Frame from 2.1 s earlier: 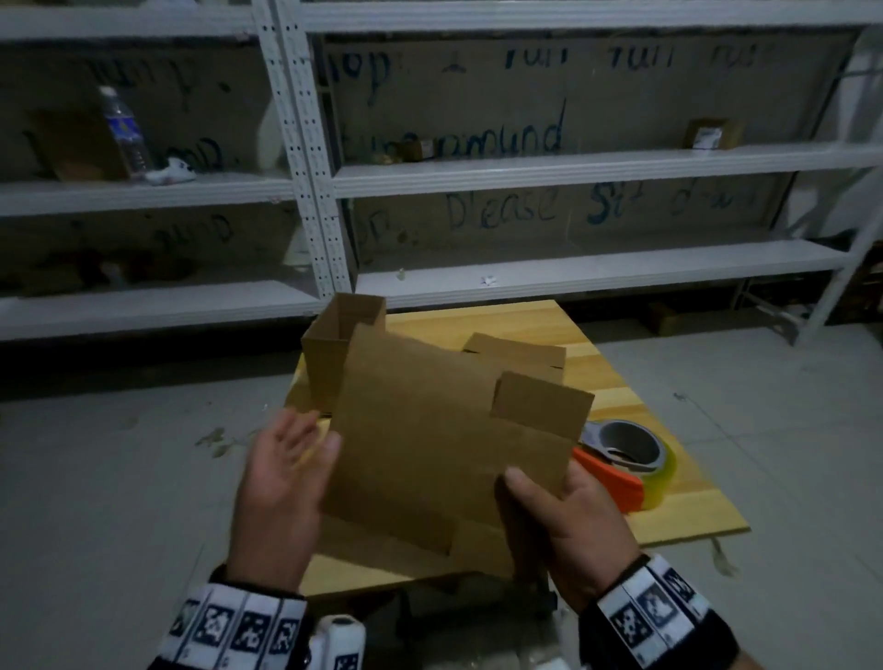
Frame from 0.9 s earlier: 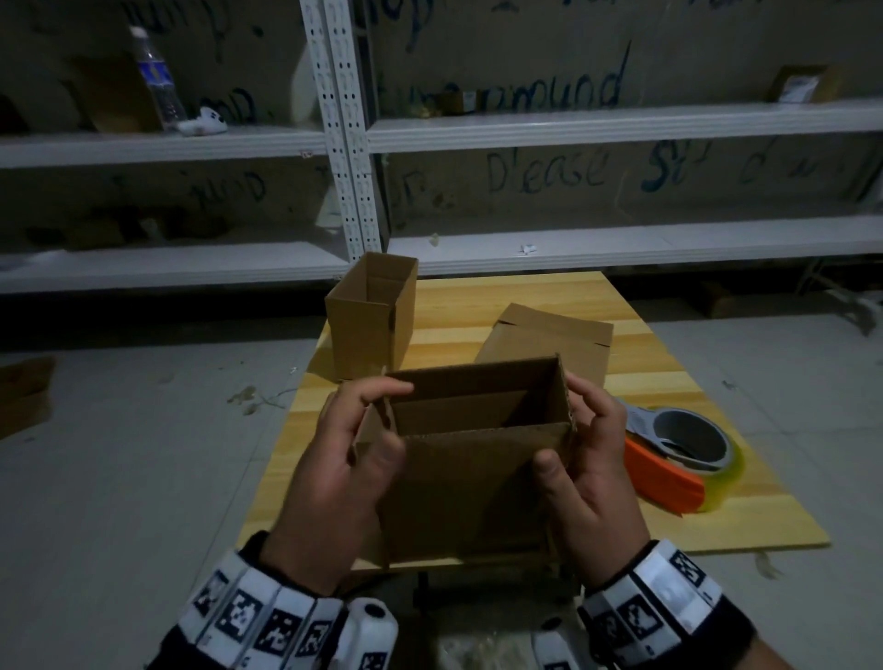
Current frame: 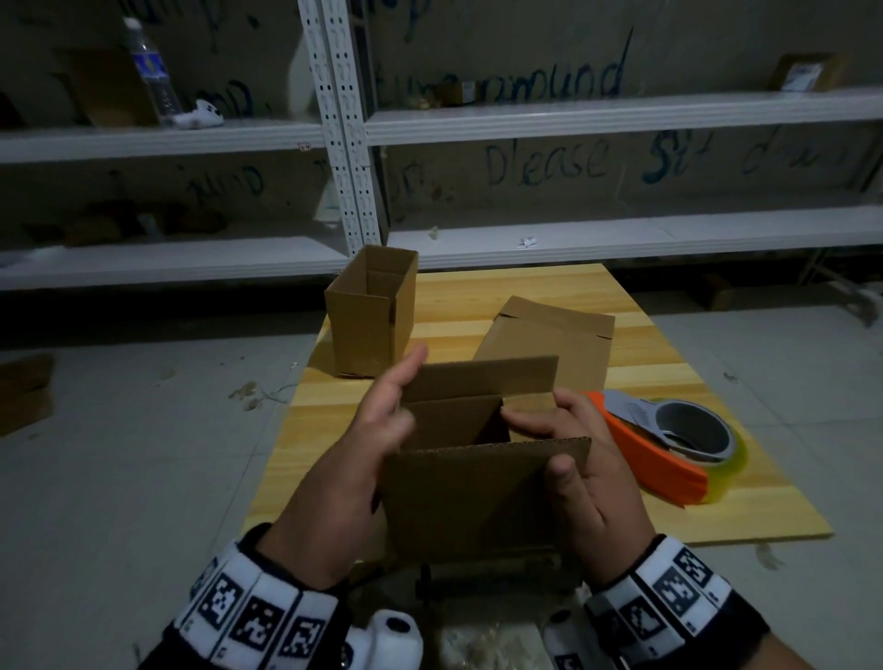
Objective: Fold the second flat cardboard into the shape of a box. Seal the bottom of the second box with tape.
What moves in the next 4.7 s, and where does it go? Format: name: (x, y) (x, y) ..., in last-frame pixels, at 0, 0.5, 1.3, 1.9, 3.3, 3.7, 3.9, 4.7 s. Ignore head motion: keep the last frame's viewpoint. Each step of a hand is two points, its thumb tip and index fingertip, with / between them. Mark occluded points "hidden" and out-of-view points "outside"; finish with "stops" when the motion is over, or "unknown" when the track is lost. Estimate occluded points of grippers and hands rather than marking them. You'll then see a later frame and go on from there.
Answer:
brown cardboard box: (476, 463) (467, 467) (496, 483) (484, 482) (468, 494) (464, 493) (461, 497) (476, 498)
orange tape dispenser: (673, 448) (673, 448) (650, 429) (645, 396) (507, 399) (492, 399) (491, 399) (480, 400)
left hand: (404, 399)/(429, 347) (402, 405)/(410, 383) (436, 456)/(449, 447) (424, 454)/(444, 442) (436, 459)/(445, 408) (409, 423)/(429, 410) (416, 416)/(429, 413) (374, 436)/(390, 446)
right hand: (573, 445)/(506, 413) (541, 431)/(543, 386) (595, 395)/(592, 387) (676, 344)/(658, 352) (451, 327)/(486, 348) (435, 333)/(471, 351) (436, 333)/(472, 351) (417, 341)/(449, 350)

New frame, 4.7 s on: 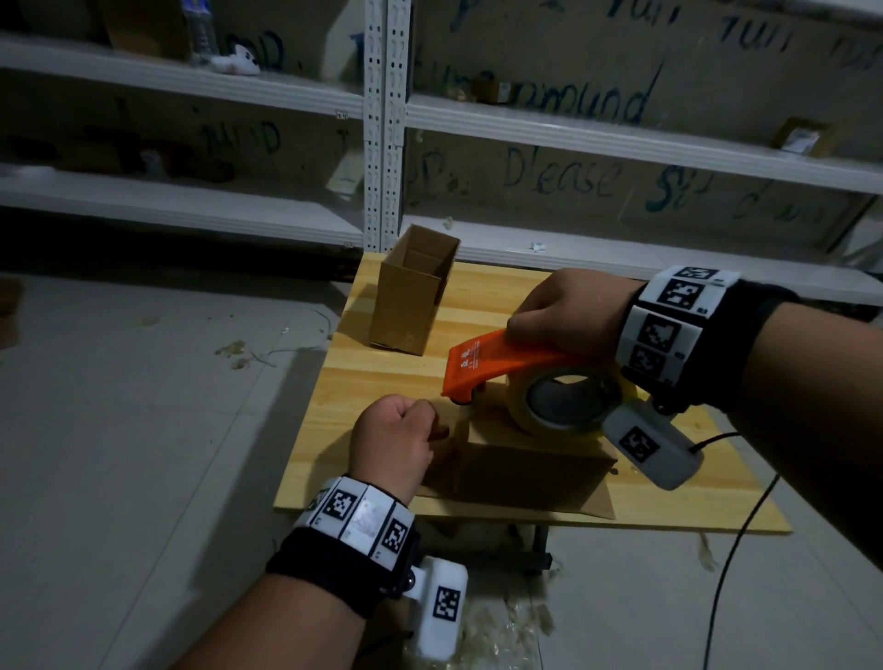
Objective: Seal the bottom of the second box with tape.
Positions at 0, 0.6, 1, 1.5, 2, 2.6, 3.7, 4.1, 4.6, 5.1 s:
brown cardboard box: (531, 463) (531, 463) (556, 458) (563, 465) (523, 452) (489, 435) (486, 415) (483, 418) (496, 422) (504, 425)
orange tape dispenser: (541, 380) (548, 374) (552, 377) (617, 375) (652, 363) (663, 364) (585, 396) (594, 395) (637, 412) (674, 421)
left hand: (428, 401)/(441, 412) (475, 421)/(476, 413) (548, 455)/(509, 425) (543, 450)/(478, 427) (485, 418)/(449, 401) (430, 368)/(416, 360) (546, 451)/(485, 319) (525, 452)/(502, 324) (533, 464)/(529, 339) (541, 477)/(544, 351)
right hand: (496, 320)/(514, 333) (508, 316)/(535, 336) (514, 317)/(539, 339) (568, 320)/(582, 331) (611, 296)/(630, 331) (640, 296)/(635, 320) (577, 326)/(578, 358) (577, 341)/(583, 367) (597, 386)/(593, 376) (638, 399)/(630, 388)

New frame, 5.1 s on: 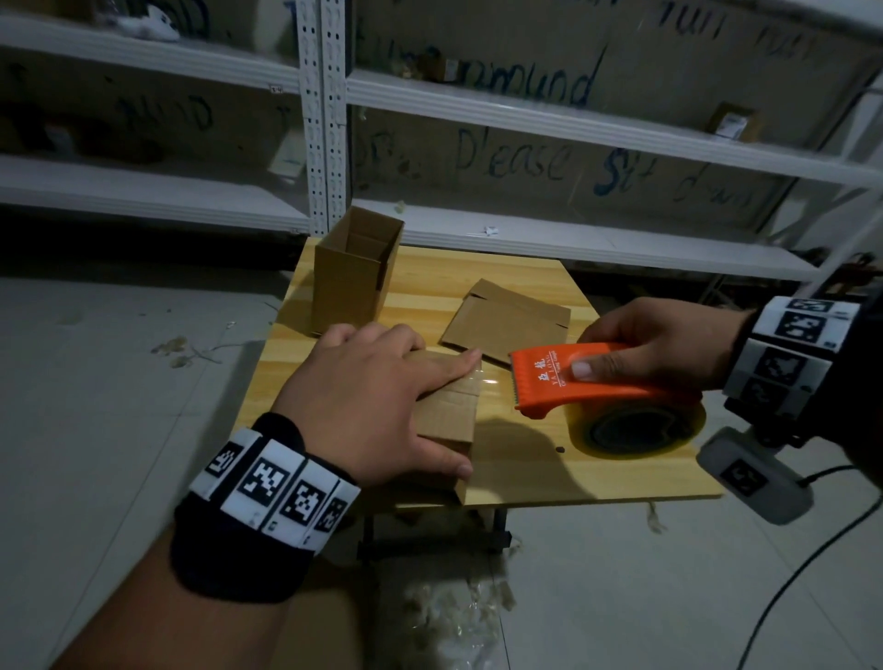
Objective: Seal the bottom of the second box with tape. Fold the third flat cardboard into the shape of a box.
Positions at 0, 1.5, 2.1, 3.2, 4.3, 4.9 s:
brown cardboard box: (439, 412) (428, 367) (444, 391) (412, 375) (359, 323) (353, 312)
orange tape dispenser: (607, 397) (536, 394) (610, 421) stops
left hand: (480, 462)/(483, 333) (458, 422)/(433, 293) (463, 442)/(436, 309) (395, 407)/(324, 348) (397, 393)/(278, 328) (510, 325)/(477, 331)
right hand: (569, 376)/(568, 366) (529, 388)/(549, 370) (481, 430)/(493, 325) (472, 405)/(477, 381) (488, 395)/(494, 367) (633, 351)/(625, 349)

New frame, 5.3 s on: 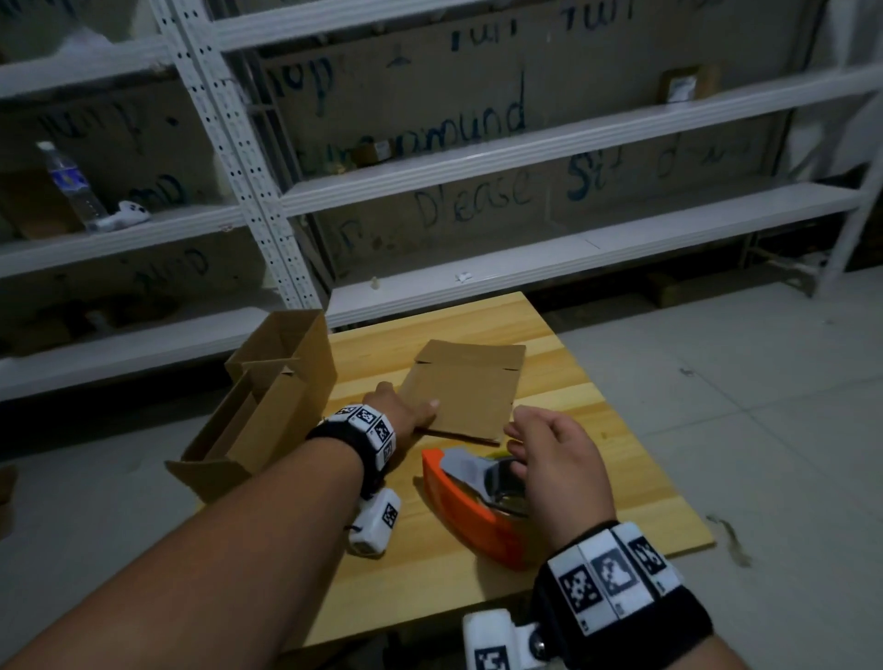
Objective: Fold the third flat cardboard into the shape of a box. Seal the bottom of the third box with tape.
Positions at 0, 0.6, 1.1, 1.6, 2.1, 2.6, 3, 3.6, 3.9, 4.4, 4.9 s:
brown cardboard box: (462, 390) (430, 382) (406, 435) (343, 549) (332, 533) (317, 555) (320, 561) (329, 578) (334, 571) (349, 575) (343, 594)
orange tape dispenser: (479, 500) (479, 500) (479, 500) (479, 500) (479, 500) (479, 500) (479, 500) (448, 497) (452, 452) (305, 488) (296, 504)
left hand: (441, 402)/(386, 391) (398, 371)/(381, 398) (316, 512)/(301, 502) (242, 560)/(232, 483) (278, 637)/(261, 500) (269, 619)/(296, 534) (261, 580)/(178, 528) (260, 568)/(266, 549) (266, 561)/(269, 539) (273, 538)/(287, 520) (241, 494)/(269, 500)
right hand: (521, 406)/(515, 411) (489, 408)/(490, 410) (464, 445)/(464, 430) (388, 519)/(416, 458) (325, 582)/(391, 448) (343, 567)/(338, 513) (366, 523)/(385, 449) (430, 516)/(472, 456) (483, 400)/(474, 409) (292, 423)/(311, 443) (290, 435)/(296, 456)

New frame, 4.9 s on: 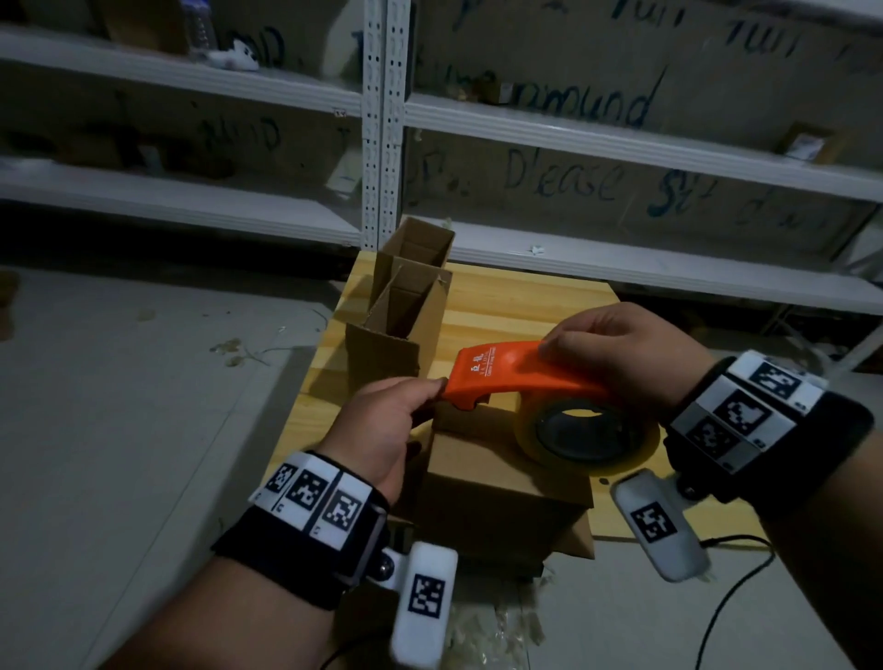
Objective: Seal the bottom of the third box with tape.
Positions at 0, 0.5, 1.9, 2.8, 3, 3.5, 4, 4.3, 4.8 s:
brown cardboard box: (504, 490) (507, 493) (552, 500) (541, 483) (544, 488) (519, 477) (495, 469) (499, 478) (552, 479)
orange tape dispenser: (555, 401) (553, 405) (551, 406) (620, 405) (647, 414) (709, 440) (718, 446) (734, 462) (687, 444)
left hand: (446, 376)/(460, 390) (445, 379)/(459, 393) (473, 451)/(473, 458) (536, 488)/(479, 451) (537, 508)/(472, 463) (487, 502)/(432, 452) (466, 501)/(459, 414) (468, 519)/(465, 428) (536, 558)/(491, 438)
right hand: (539, 340)/(533, 360) (539, 340)/(533, 362) (540, 340)/(535, 362) (607, 341)/(595, 354) (635, 356)/(617, 370) (698, 396)/(682, 396) (706, 398)/(686, 404) (714, 410)/(692, 414) (661, 440)/(667, 426)

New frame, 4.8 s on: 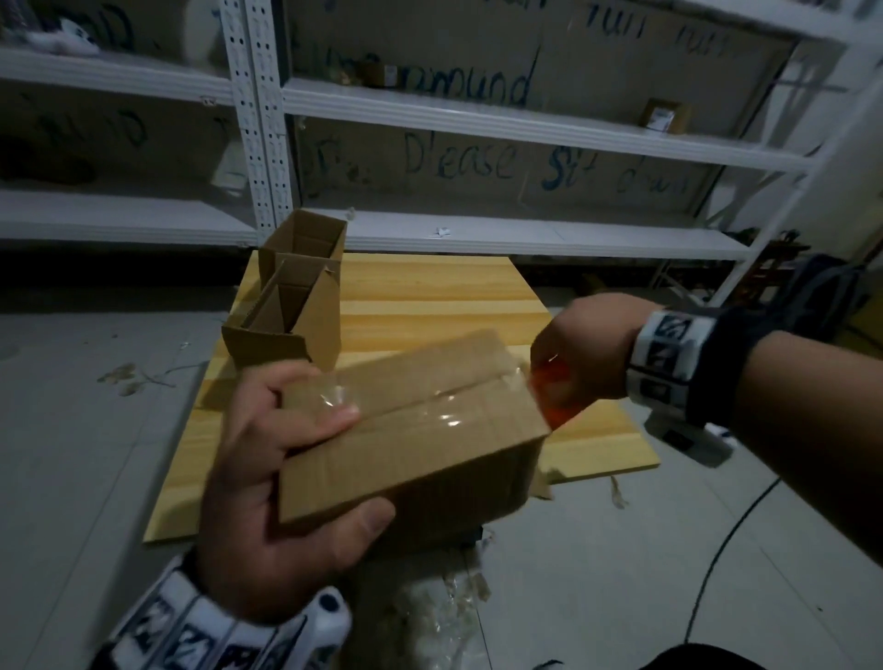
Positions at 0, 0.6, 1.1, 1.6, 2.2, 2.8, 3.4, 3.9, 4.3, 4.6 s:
brown cardboard box: (414, 442) (388, 445) (398, 447) (402, 446) (405, 443) (416, 445) (399, 404) (388, 401) (415, 397) (415, 387)
orange tape dispenser: (555, 390) (496, 388) (529, 395) stops
left hand: (401, 516)/(357, 416) (366, 466)/(344, 395) (382, 468)/(308, 371) (383, 454)/(316, 391) (356, 420)/(335, 394) (369, 421)/(366, 402) (372, 444)/(278, 384) (419, 513)/(305, 381) (421, 485)/(367, 388) (393, 483)/(363, 398)
right hand: (538, 391)/(542, 378) (498, 404)/(501, 369) (497, 342)/(473, 398) (473, 392)/(461, 433) (478, 382)/(450, 392) (473, 411)/(461, 385) (474, 440)/(481, 398) (435, 421)/(451, 378) (449, 456)/(440, 360) (416, 455)/(445, 395)

